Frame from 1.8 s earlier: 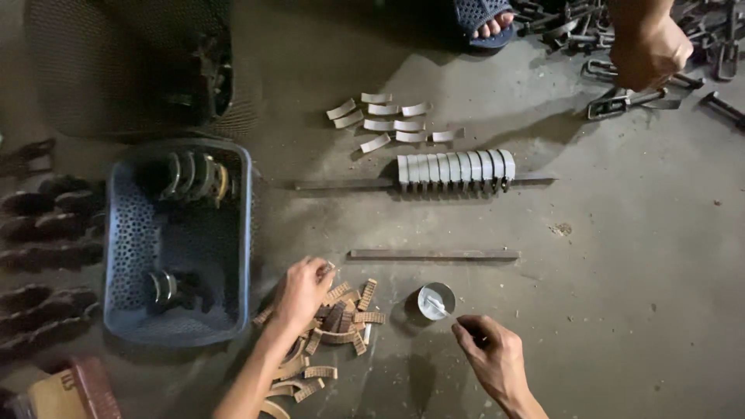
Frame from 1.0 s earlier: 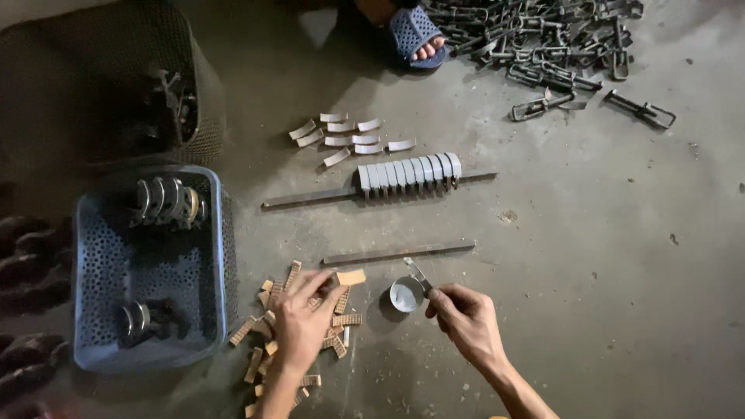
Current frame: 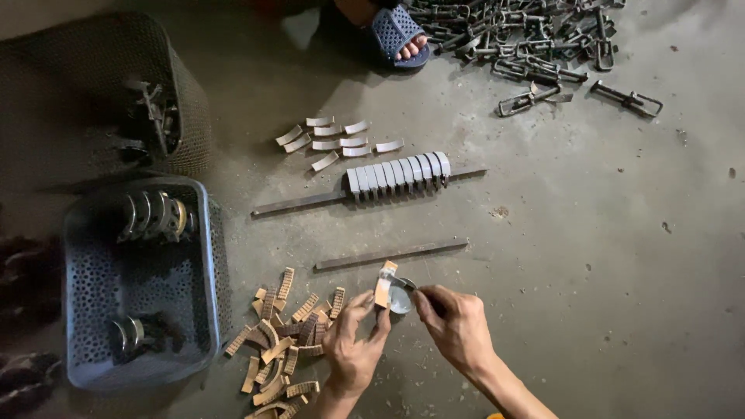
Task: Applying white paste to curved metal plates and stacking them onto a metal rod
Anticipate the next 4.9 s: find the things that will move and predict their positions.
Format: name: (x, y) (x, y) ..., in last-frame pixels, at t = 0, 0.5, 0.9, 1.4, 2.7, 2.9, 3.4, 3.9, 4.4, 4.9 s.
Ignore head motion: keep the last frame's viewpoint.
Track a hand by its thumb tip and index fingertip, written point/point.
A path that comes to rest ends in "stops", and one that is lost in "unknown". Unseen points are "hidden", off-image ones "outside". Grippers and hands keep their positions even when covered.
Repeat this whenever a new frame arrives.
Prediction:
small metal spatula: (404, 283) (418, 267) (404, 257) (390, 291) (438, 268) (444, 263) (426, 292) (414, 289) (396, 291) (398, 294)
curved tan plate: (384, 284) (387, 309) (398, 305) (382, 278) (385, 117) (388, 129) stops
curved tan plate: hidden hidden hidden hidden hidden hidden hidden (314, 301) (386, 274) (383, 280)
left hand: (387, 311)/(372, 310) (374, 307)/(378, 288) (400, 325)/(379, 290) (384, 307)/(369, 300) (372, 125)/(370, 115) (356, 126)/(352, 120) (319, 301)/(323, 289) (307, 299)/(304, 282) (385, 304)/(376, 297) (386, 311)/(372, 306)
right hand: (418, 300)/(418, 297) (428, 293)/(422, 279) (412, 286)/(408, 280) (409, 306)/(403, 308) (452, 282)/(447, 284) (459, 279)/(454, 281) (440, 307)/(437, 305) (427, 304)/(425, 300) (411, 305)/(404, 314) (416, 310)/(415, 311)

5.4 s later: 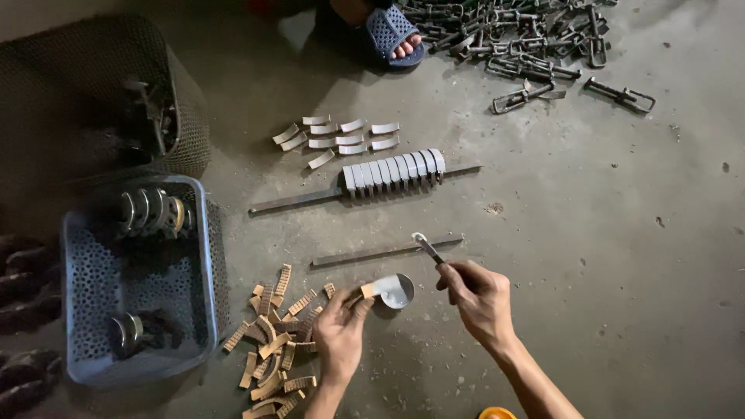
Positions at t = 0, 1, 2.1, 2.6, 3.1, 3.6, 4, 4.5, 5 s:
small metal spatula: (432, 253) (390, 285) (437, 275) (436, 281) (410, 299) (398, 315) (400, 302) (382, 301) (393, 296)
curved tan plate: (380, 286) (382, 273) (338, 184) (381, 121) stops
curved tan plate: hidden hidden hidden hidden hidden (274, 313) (283, 314) (374, 289) (377, 290)
left hand: (373, 303)/(366, 285) (384, 303)/(370, 296) (336, 200)/(328, 188) (352, 117)/(349, 108) (266, 297)/(263, 280) (264, 319)/(262, 307) (271, 325)/(265, 313) (378, 322)/(365, 314) (381, 321)/(367, 316)
right hand: (440, 273)/(436, 274) (409, 299)/(402, 304) (448, 293)/(443, 293) (449, 293)/(445, 294) (425, 313)/(422, 318) (414, 329)/(410, 331) (416, 317)/(412, 318) (403, 315)/(395, 321) (410, 309)/(409, 305)

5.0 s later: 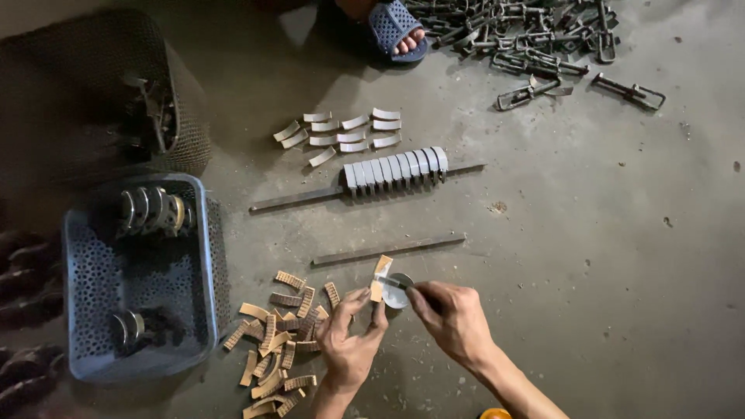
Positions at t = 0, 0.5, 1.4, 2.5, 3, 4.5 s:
small metal spatula: (396, 284) (434, 248) (417, 251) (452, 254) (438, 276) (401, 289)
curved tan plate: (380, 278) (386, 290) (390, 274) (358, 215) (351, 93) (349, 118)
left hand: (383, 310)/(369, 304) (371, 297)/(370, 279) (389, 302)/(378, 293) (351, 244)/(340, 236) (334, 106)/(334, 97) (330, 323)/(315, 307)
right hand: (412, 297)/(411, 294) (442, 269)/(439, 265) (428, 271)/(419, 270) (461, 270)/(456, 275) (451, 288)/(448, 292) (414, 308)/(408, 311)

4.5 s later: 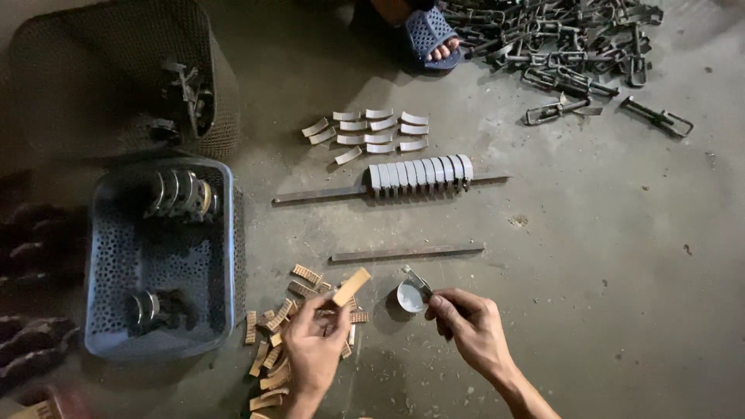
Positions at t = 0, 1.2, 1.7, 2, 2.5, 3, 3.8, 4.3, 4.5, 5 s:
small metal spatula: (419, 283) (424, 278) (389, 284) (420, 259) (405, 293) (436, 286) (429, 293) (431, 283) (418, 304) (434, 301)
curved tan plate: (350, 286) (396, 290) (400, 328) (407, 302) (395, 281) (386, 277) (390, 283) (393, 284) (397, 288) (400, 288)
left hand: (346, 313)/(333, 295) (396, 320)/(381, 308) (396, 305)/(405, 287) (411, 324)/(400, 300) (393, 310)/(380, 303) (385, 305)/(376, 300) (387, 311)/(378, 302) (392, 313)/(383, 305) (395, 312)/(382, 307) (400, 317)/(386, 312)
right hand: (432, 302)/(425, 305) (442, 293)/(439, 288) (411, 308)/(402, 294) (431, 286)/(427, 276) (421, 304)/(416, 319) (448, 302)/(442, 303) (443, 309)/(443, 300) (448, 298)/(440, 299) (440, 315)/(437, 314) (442, 311)/(435, 310)

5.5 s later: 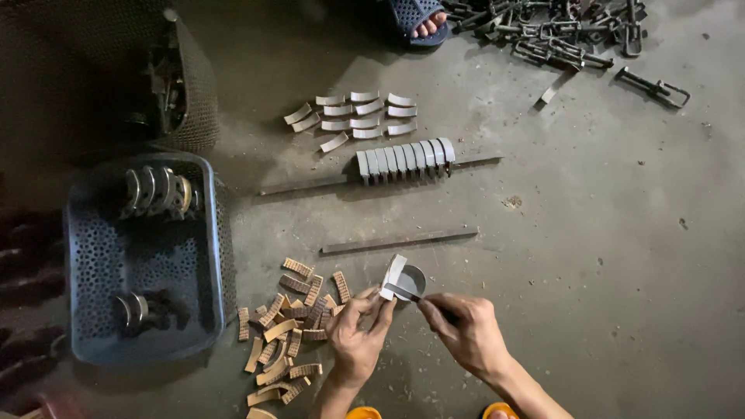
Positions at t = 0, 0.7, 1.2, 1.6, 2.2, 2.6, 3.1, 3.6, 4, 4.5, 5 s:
small metal spatula: (406, 293) (461, 275) (465, 258) (433, 284) (418, 313) (408, 298) (425, 301) (422, 296) (422, 296) (425, 294) (420, 302)
curved tan plate: (393, 277) (381, 160) (436, 128) stops
curved tan plate: hidden hidden hidden hidden hidden hidden hidden hidden (317, 311) (312, 304) (372, 305)
left hand: (393, 306)/(379, 305) (379, 173)/(372, 166) (412, 123)/(413, 121) (423, 317)/(390, 263) (404, 313)/(396, 276) (388, 314)/(370, 280) (324, 315)/(326, 299) (314, 318)/(331, 299) (305, 320)/(310, 297) (300, 326)/(295, 310) (373, 326)/(362, 317)
right hand: (425, 307)/(421, 304) (466, 282)/(459, 289) (474, 273)/(469, 277) (455, 292)/(453, 291) (436, 317)/(436, 325) (432, 317)/(432, 307) (439, 313)/(442, 302) (436, 310)/(435, 294) (437, 311)/(436, 294) (439, 310)/(431, 314) (438, 319)/(429, 323)

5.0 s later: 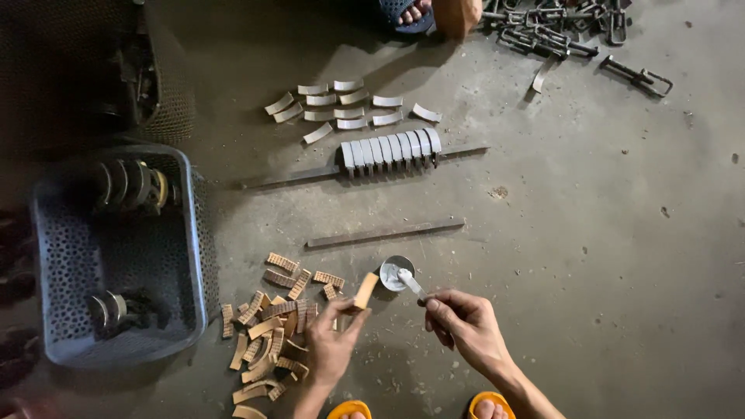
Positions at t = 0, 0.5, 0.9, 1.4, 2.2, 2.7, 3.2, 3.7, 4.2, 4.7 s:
small metal spatula: (413, 286) (418, 281) (412, 280) (436, 265) (418, 282) (405, 300) (431, 263) (400, 302) (414, 283) (418, 282)
curved tan plate: (365, 291) (390, 280) (397, 282) (397, 311) (391, 286) (389, 283) (382, 287) (382, 103) (391, 74) (391, 74)
left hand: (366, 313)/(355, 304) (395, 308)/(380, 299) (401, 311)/(387, 309) (384, 309)/(389, 292) (390, 313)/(378, 304) (387, 312)/(373, 306) (377, 316)/(369, 305) (366, 115)/(361, 106) (370, 81)/(364, 75) (264, 316)/(267, 299)
right hand: (432, 303)/(423, 307) (432, 296)/(428, 298) (432, 298)/(430, 297) (443, 294)/(437, 282) (431, 298)/(422, 301) (428, 314)/(424, 310) (445, 284)/(442, 280) (419, 316)/(415, 308) (434, 298)/(432, 290) (433, 296)/(435, 290)

